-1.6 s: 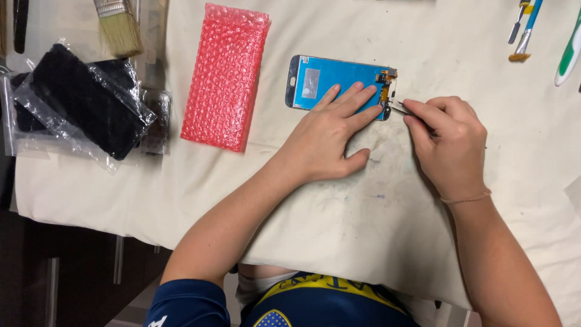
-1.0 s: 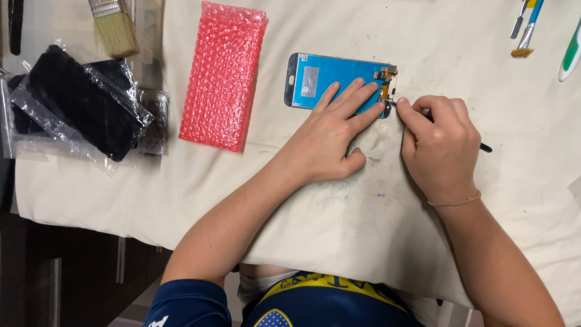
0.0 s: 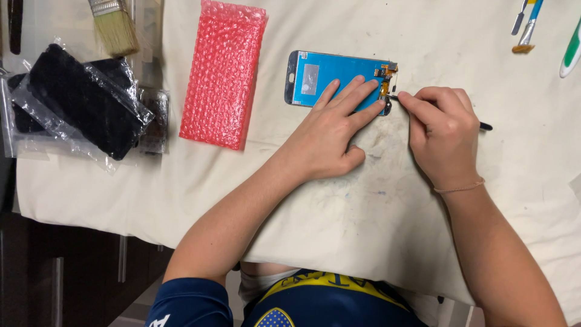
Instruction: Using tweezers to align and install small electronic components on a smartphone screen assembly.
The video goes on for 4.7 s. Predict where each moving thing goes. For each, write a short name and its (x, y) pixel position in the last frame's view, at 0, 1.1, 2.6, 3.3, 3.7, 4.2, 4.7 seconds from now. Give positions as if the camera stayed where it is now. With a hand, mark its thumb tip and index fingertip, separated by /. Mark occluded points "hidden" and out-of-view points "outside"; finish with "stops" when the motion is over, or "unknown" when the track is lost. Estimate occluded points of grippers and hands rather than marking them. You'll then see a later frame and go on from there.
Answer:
black straight tweezers: (438, 112) (441, 101) (443, 94) (442, 94) (450, 91) (452, 90) (534, 49)
right hand: (417, 99)/(401, 97) (417, 91)/(401, 90) (419, 79)/(409, 75) (418, 78)/(409, 74) (435, 74)/(427, 67) (451, 86)/(475, 54) (464, 71)/(455, 56)

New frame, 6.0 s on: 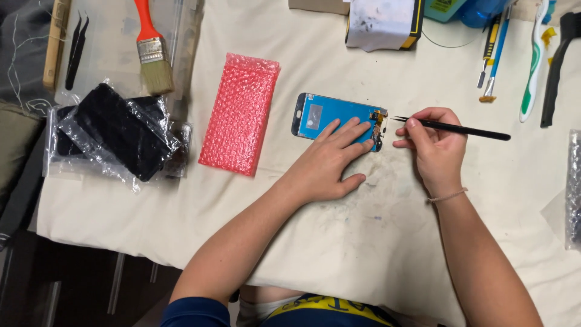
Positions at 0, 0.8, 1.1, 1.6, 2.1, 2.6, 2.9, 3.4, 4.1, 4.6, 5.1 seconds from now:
black straight tweezers: (451, 128) (446, 128) (442, 128) (443, 130) (436, 131) stops
left hand: (362, 178)/(374, 145) (370, 181)/(375, 137) (374, 184)/(375, 134) (377, 184)/(376, 137) stops
right hand: (410, 119)/(416, 117) (402, 120)/(413, 115) (400, 121)/(410, 115) (400, 123)/(406, 120) (394, 126)/(398, 122) stops

